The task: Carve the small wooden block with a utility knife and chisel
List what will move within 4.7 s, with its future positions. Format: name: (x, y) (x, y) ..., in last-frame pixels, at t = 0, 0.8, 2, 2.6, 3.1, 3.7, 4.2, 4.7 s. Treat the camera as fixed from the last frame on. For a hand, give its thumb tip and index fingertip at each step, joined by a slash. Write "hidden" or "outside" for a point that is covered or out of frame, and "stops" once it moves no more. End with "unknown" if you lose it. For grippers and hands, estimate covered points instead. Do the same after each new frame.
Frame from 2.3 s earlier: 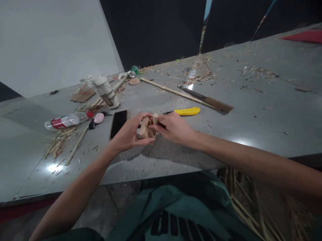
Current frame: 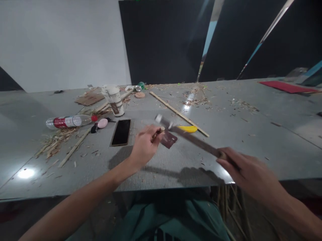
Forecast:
small wooden block: (153, 139) (154, 138) (151, 151) (151, 154) (152, 156) (153, 156) (154, 159) (154, 158)
small wooden-handled chisel: (159, 132) (159, 132) (155, 145) (155, 147) (155, 149) (156, 149) stops
long wooden-handled knife: (204, 145) (201, 142) (200, 119) stops
left hand: (163, 133)/(162, 136) (161, 133)/(161, 137) (157, 130)/(161, 143) (160, 127)/(165, 140) (159, 129)/(165, 144) (159, 132)/(164, 147) (162, 132)/(166, 149) (158, 126)/(166, 149)
right hand: (219, 160)/(221, 161) (212, 155)/(217, 161) (152, 138)/(159, 135) (155, 144)/(166, 141) (151, 144)/(161, 142) (153, 135)/(154, 139) (153, 135)/(150, 140) (154, 135)/(149, 138)

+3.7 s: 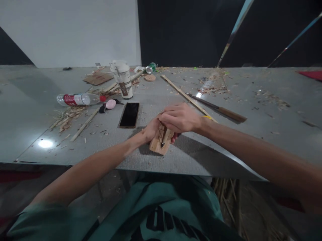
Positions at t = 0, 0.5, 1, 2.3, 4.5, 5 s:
small wooden block: (162, 141) (162, 144) (162, 144) (162, 143) (160, 133) (159, 123)
small wooden-handled chisel: (165, 135) (163, 136) (165, 137) (164, 137) (160, 125) (163, 121)
left hand: (170, 118)/(174, 133) (173, 118)/(176, 136) (169, 111)/(175, 136) (166, 113)/(175, 135) (164, 109)/(169, 105) (154, 106)/(155, 95)
right hand: (164, 120)/(164, 124) (164, 120)/(160, 125) (164, 120)/(159, 123) (162, 121)/(157, 122) (157, 124)/(163, 126) (165, 113)/(160, 114)

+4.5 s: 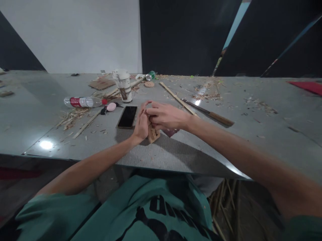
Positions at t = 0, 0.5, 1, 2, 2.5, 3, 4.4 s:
small wooden block: (153, 133) (152, 124) (151, 128) (151, 122) (148, 116) stops
small wooden-handled chisel: (153, 125) (155, 121) (155, 120) (157, 118) (153, 107) stops
long wooden-handled knife: (208, 112) (208, 112) (208, 112) (208, 112) (203, 110) (205, 97) (181, 110)
left hand: (157, 111)/(162, 109) (147, 108)/(150, 100) (151, 110)/(158, 106) (159, 120)/(157, 121) (155, 113)/(153, 112) stops
right hand: (150, 124)/(156, 127) (156, 115)/(152, 115) (151, 133)/(150, 133) (160, 116)/(160, 109) (197, 107)/(199, 103) (198, 107)/(202, 101) (189, 117)/(181, 106)

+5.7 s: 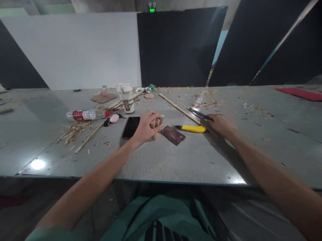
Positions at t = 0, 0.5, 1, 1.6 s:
small wooden-handled chisel: (160, 120) (162, 119) (165, 123) (167, 124)
long wooden-handled knife: (207, 118) (215, 123) stops
left hand: (162, 125)/(162, 122) (164, 129)/(164, 112) (130, 120)/(133, 121) (129, 119)/(132, 124)
right hand: (203, 120)/(204, 114) (161, 120)/(162, 122) (163, 123)/(164, 126) (166, 125)/(165, 127)

